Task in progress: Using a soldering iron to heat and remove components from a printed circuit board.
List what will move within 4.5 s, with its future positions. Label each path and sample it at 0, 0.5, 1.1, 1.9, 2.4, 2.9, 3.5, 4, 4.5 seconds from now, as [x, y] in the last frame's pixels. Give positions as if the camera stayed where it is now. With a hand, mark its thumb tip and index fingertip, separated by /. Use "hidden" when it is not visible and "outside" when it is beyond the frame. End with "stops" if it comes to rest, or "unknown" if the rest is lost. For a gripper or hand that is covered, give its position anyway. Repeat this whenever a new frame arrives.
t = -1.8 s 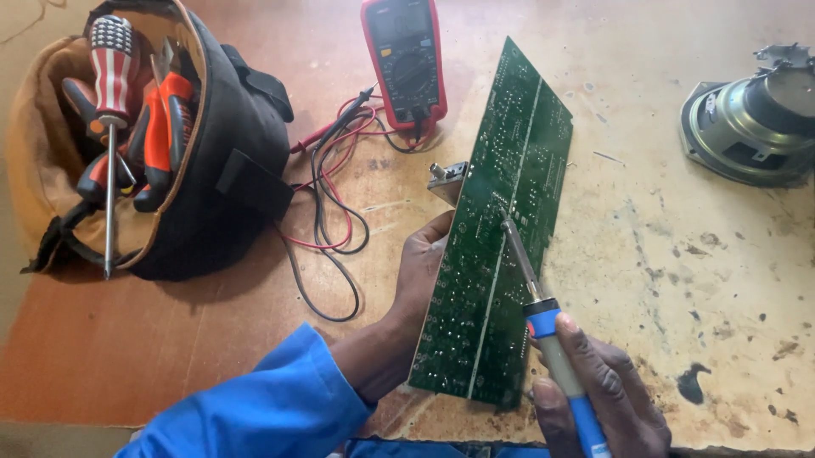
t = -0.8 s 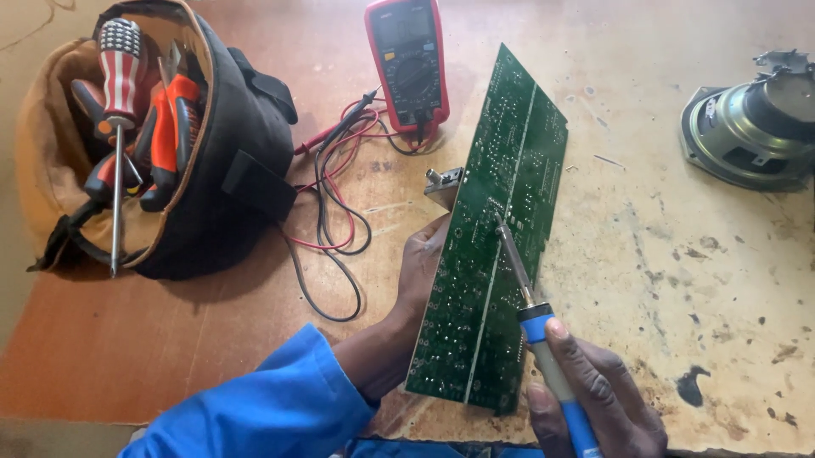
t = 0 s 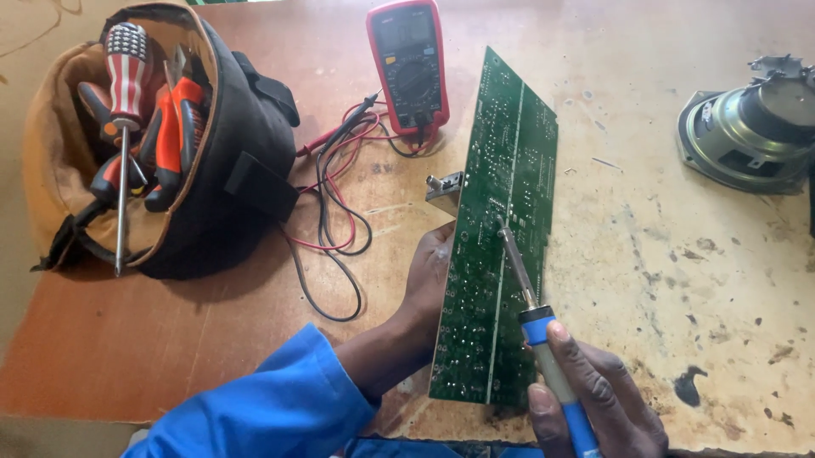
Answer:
green printed circuit board: [497, 233] [495, 233] [499, 232] [494, 231] [490, 230] [492, 235] [470, 217] stops
blue and grey soldering iron: [541, 336] [542, 337] [551, 334] [558, 323] [562, 313] [567, 319] [601, 308] outside outside
left hand: [487, 226]/[486, 254] [486, 237]/[481, 258] [491, 243]/[493, 254] [494, 241]/[499, 236] [478, 245]/[491, 241] [463, 226]/[482, 238] [353, 235]/[360, 260] [628, 242]/[603, 260] outside
right hand: [543, 386]/[558, 327] [547, 385]/[555, 331] [560, 385]/[565, 323] [564, 373]/[572, 315] [576, 362]/[574, 299] [582, 368]/[583, 309] [614, 358]/[622, 297] outside outside

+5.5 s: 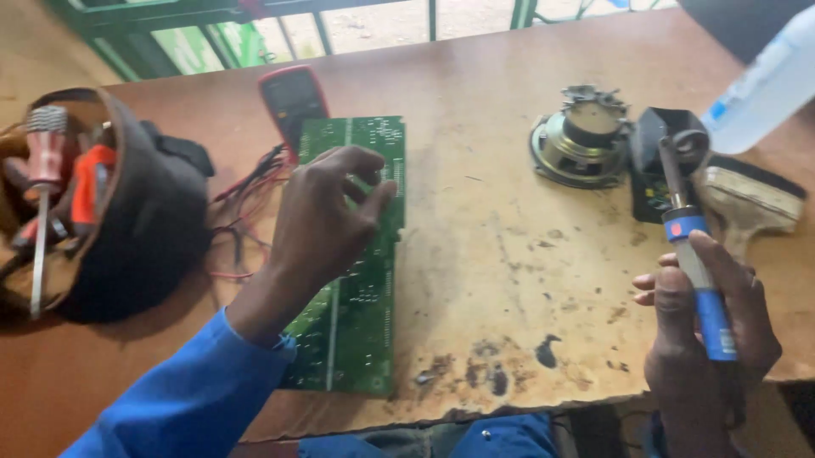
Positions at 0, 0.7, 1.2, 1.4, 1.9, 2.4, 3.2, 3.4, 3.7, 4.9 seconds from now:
green printed circuit board: [357, 261] [317, 248] [388, 215] [405, 222] [442, 218] [418, 208] [418, 201] [414, 198] [411, 195] [430, 216]
blue and grey soldering iron: [688, 234] [362, 152] [477, 165] [492, 166] hidden hidden hidden hidden [517, 163] [508, 141]
left hand: [393, 186]/[387, 171] [288, 251]/[277, 218] [404, 295]/[410, 340] [420, 316]/[423, 340] [325, 302]/[309, 306] [327, 245]/[327, 241] [324, 244]/[326, 257] [313, 242]/[316, 243] [341, 225]/[340, 216] [408, 218]/[405, 234]
right hand: [671, 271]/[696, 238] [335, 210]/[358, 164] [418, 146]/[463, 100] [434, 188]/[451, 142] [462, 135]/[480, 126] [460, 132]/[495, 116] [500, 145]/[505, 133] [498, 146]/[507, 126] [467, 172]/[481, 141] [490, 147]/[496, 93]

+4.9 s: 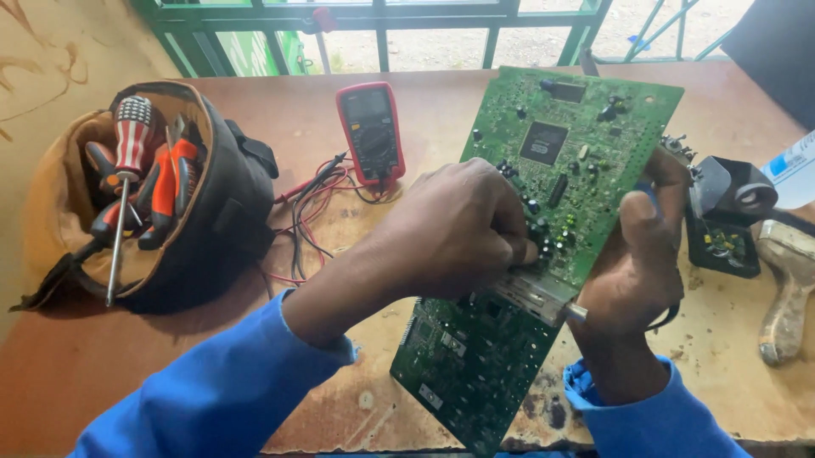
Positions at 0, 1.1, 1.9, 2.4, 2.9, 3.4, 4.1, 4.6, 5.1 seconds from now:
green printed circuit board: [541, 254] [435, 297] [423, 259] [417, 257] [419, 257] [421, 264] [418, 258] [420, 260] [415, 238]
blue and grey soldering iron: [647, 195] [439, 190] [499, 290] [490, 297] [490, 316] [482, 315] [481, 305] [486, 307] [472, 294]
left hand: [518, 254]/[513, 269] [412, 277]/[429, 275] [392, 262]/[405, 262] [388, 256]/[399, 257] [386, 262]/[397, 256] [384, 269]/[398, 262] [382, 260]/[392, 255] [380, 265]/[395, 258] [387, 268]/[412, 254]
right hand: [635, 200]/[630, 146] [426, 260]/[427, 210] [533, 310]/[514, 276] [521, 325]/[502, 281] [518, 365]/[488, 303] [503, 364]/[475, 300] [505, 349]/[481, 290] [516, 354]/[483, 291] [486, 327]/[481, 288]

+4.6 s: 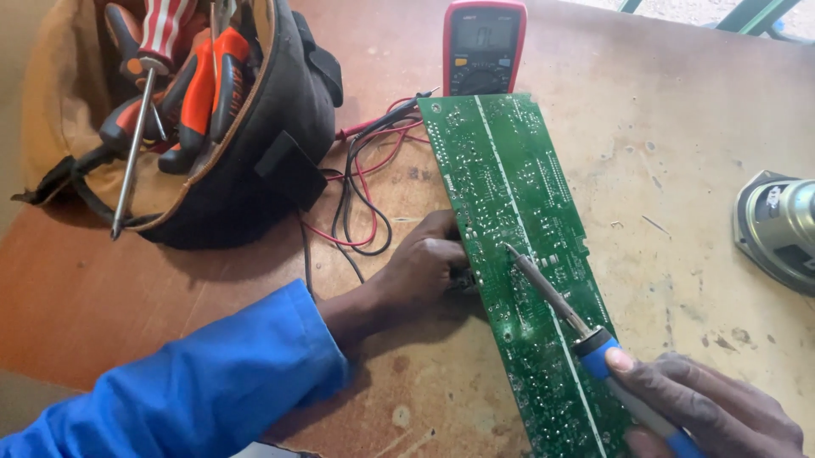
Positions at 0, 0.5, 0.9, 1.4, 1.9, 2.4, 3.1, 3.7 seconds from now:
green printed circuit board: [530, 274] [533, 244] [530, 226] [537, 230] stops
blue and grey soldering iron: [602, 359] [616, 360] [620, 360] stops
left hand: [473, 264]/[494, 261] [483, 273]/[520, 263] [496, 290]/[529, 291] [492, 294]/[508, 301] [486, 297]/[502, 298] [497, 288]/[534, 265] [514, 274]/[525, 309] [498, 294]/[506, 306]
right hand: [625, 426]/[613, 345] [632, 418]/[629, 353] [630, 414]/[636, 346] [634, 427]/[631, 352] [642, 426]/[640, 357] [648, 422]/[642, 354] [646, 412]/[639, 348] [644, 424]/[639, 355]

